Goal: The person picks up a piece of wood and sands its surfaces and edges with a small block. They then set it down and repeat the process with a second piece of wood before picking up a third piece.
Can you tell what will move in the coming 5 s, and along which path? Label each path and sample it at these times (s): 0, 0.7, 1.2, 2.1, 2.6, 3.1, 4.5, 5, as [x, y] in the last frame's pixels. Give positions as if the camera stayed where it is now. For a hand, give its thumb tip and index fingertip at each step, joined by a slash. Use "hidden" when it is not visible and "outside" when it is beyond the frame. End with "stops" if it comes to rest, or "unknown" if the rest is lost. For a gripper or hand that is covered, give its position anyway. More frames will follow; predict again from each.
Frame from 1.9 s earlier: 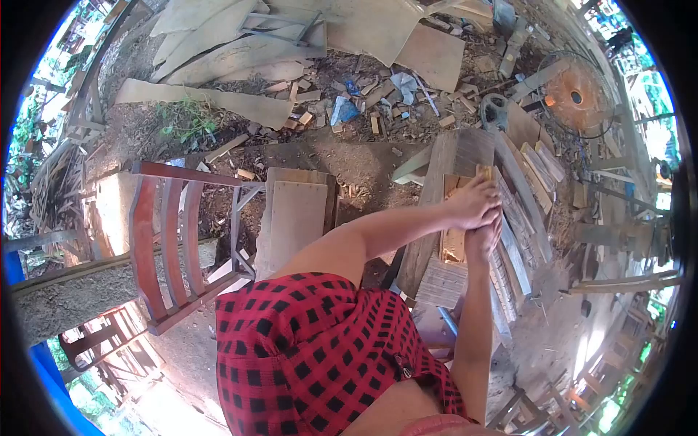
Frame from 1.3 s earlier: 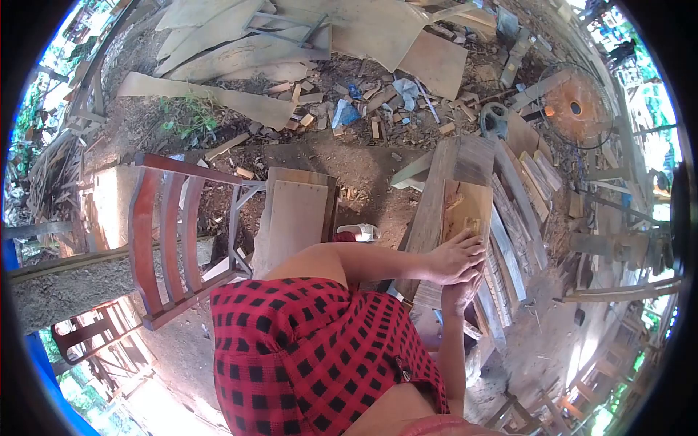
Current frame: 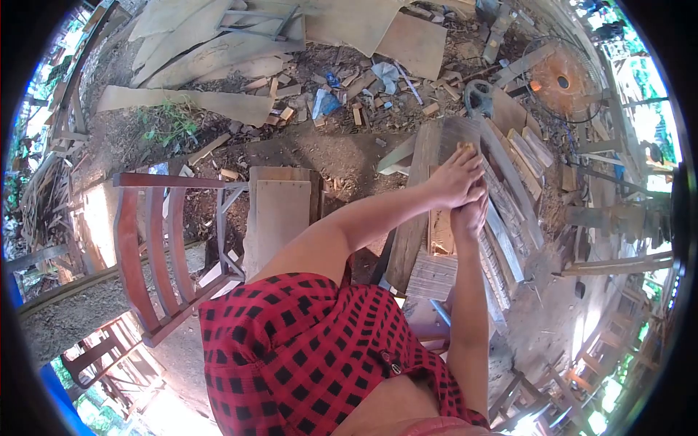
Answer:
small wooden sanding block: [467, 172] [453, 215] [452, 200] [447, 215] [468, 180] [467, 234] [459, 178] [441, 234]
left hand: [481, 193]/[481, 168] [463, 242]/[467, 211] [463, 225]/[467, 198] [456, 245]/[461, 219] [480, 200]/[483, 183] [475, 259]/[482, 235] [470, 197]/[472, 172] [444, 267]/[450, 237]
right hand: [457, 189]/[476, 171] [438, 233]/[461, 217] [440, 219]/[462, 201] [435, 238]/[457, 222] [460, 198]/[479, 184] [459, 248]/[477, 237] [442, 196]/[466, 175] [421, 258]/[442, 238]

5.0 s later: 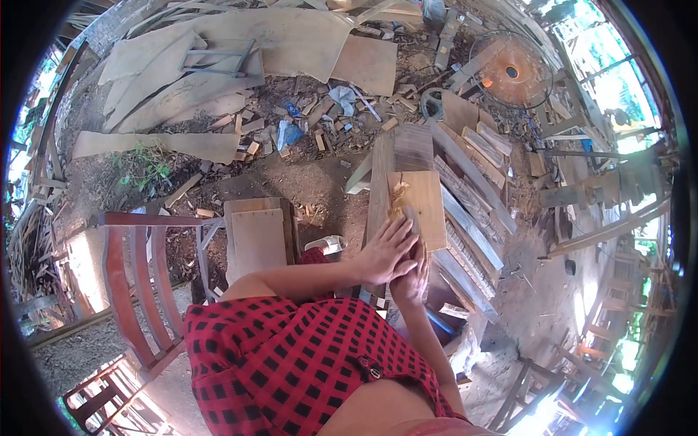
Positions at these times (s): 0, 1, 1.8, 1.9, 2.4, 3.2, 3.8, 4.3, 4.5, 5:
small wooden sanding block: [406, 234] [412, 240] [432, 235] [432, 238] [427, 177] [418, 176] [417, 236] [411, 188] [409, 230] [402, 187]
left hand: [414, 264]/[414, 235] [420, 265]/[421, 236] [444, 257]/[446, 228] [444, 261]/[445, 233] [442, 191]/[440, 165] [432, 191]/[429, 167] [426, 260]/[427, 231] [425, 201]/[422, 176] [417, 251]/[416, 221] [415, 201]/[411, 174]
right hand: [393, 261]/[408, 239] [401, 262]/[414, 241] [423, 250]/[441, 233] [421, 254]/[438, 237] [420, 192]/[437, 173] [411, 194]/[430, 175] [404, 258]/[423, 238] [402, 208]/[421, 185] [396, 254]/[414, 229] [393, 209]/[407, 185]

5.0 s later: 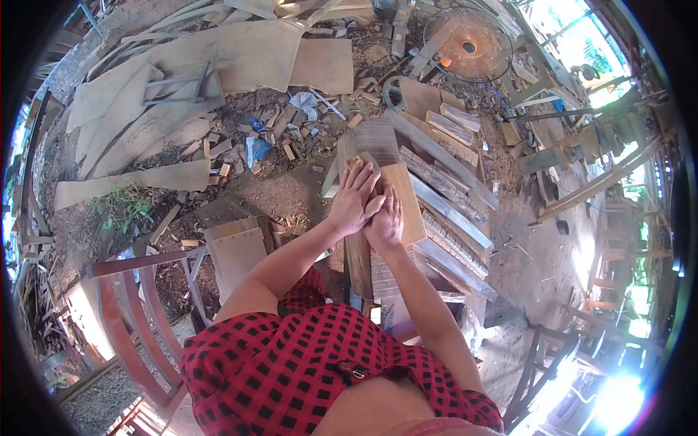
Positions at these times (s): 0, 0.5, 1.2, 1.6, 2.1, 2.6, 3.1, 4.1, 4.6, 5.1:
small wooden sanding block: [369, 186] [382, 238] [395, 183] [401, 219] [395, 183] [388, 207] [385, 200] [379, 225] [373, 179] [393, 239]
left hand: [384, 199]/[376, 172] [397, 260]/[390, 228] [415, 203]/[406, 175] [418, 237]/[413, 207] [414, 199]/[405, 173] [409, 225]/[401, 196] [405, 216]/[395, 189] [393, 252]/[385, 220] [390, 196]/[381, 167] unknown
right hand: [364, 210]/[374, 183] [375, 263]/[390, 235] [395, 200]/[404, 184] [392, 234]/[411, 215] [391, 199]/[405, 181] [383, 225]/[400, 203] [382, 220]/[395, 198] [376, 250]/[384, 226] [370, 203]/[380, 175] [386, 262]/[400, 240]

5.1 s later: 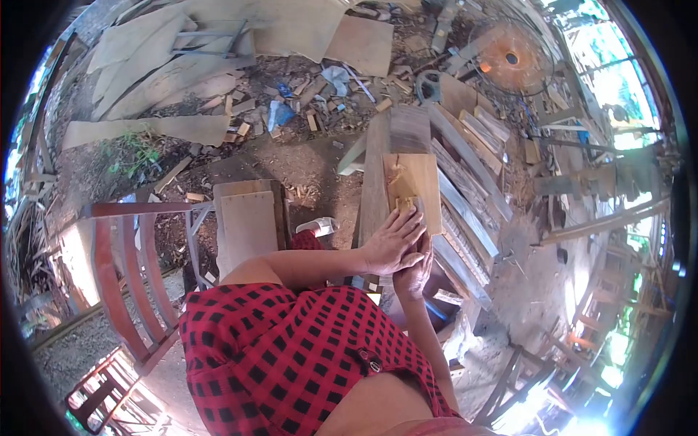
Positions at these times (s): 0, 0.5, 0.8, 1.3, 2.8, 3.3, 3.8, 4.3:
small wooden sanding block: [411, 228] [424, 160] [430, 205] [426, 155] [402, 192] [408, 214] [417, 159] [419, 220]
right hand: [400, 249]/[418, 230] [414, 178]/[427, 156] [419, 228]/[433, 208] [416, 174]/[428, 154] [388, 204]/[403, 180] [389, 247]/[407, 225] [405, 178]/[420, 158] [401, 244]/[424, 223]

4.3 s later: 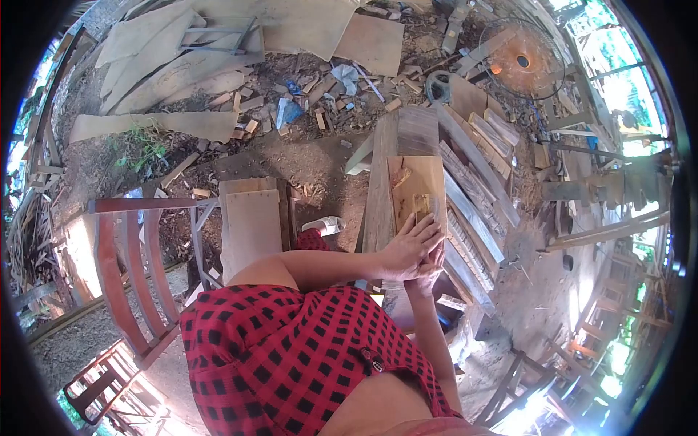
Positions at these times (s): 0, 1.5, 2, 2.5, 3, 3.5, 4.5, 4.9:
small wooden sanding block: [424, 225] [430, 179] [417, 172] [412, 203] [412, 163] [399, 220] [413, 214] [418, 170]
left hand: [436, 271]/[441, 233] [450, 216]/[447, 180] [436, 210]/[435, 171] [426, 251]/[427, 209] [429, 200]/[426, 160] [406, 273]/[410, 225] [420, 261]/[426, 216] [438, 208]/[432, 167]
right hand: [405, 248]/[430, 228] [420, 198]/[435, 180] [405, 193]/[421, 172] [398, 234]/[416, 211] [397, 186]/[413, 161] [382, 248]/[402, 223] [394, 241]/[418, 215] [406, 192]/[422, 169]

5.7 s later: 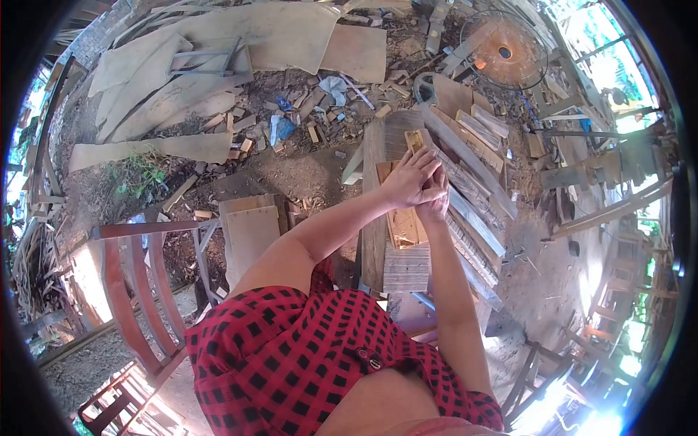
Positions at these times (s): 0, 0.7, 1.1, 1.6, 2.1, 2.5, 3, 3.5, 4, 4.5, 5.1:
small wooden sanding block: [422, 161] [422, 188] [417, 178] [410, 193] [407, 200] [398, 190] [396, 208] [400, 170] [413, 232] [416, 161] [427, 203]
left hand: [443, 195]/[436, 158] [439, 227]/[436, 187] [439, 215]/[432, 174] [424, 233]/[425, 194] [420, 246]/[421, 202] [413, 234]/[412, 191] [407, 257]/[406, 214] [418, 206]/[412, 167] [418, 281]/[425, 237] [438, 193]/[431, 156] [439, 249]/[442, 207]
right hand: [411, 180]/[422, 159] [409, 209]/[426, 187] [410, 197]/[422, 177] [396, 219]/[415, 195] [394, 226]/[411, 200] [386, 217]/[401, 191] [385, 239]/[399, 213] [391, 191]/[404, 167] [398, 258]/[418, 233] [408, 179]/[420, 157] [415, 227]/[433, 205]

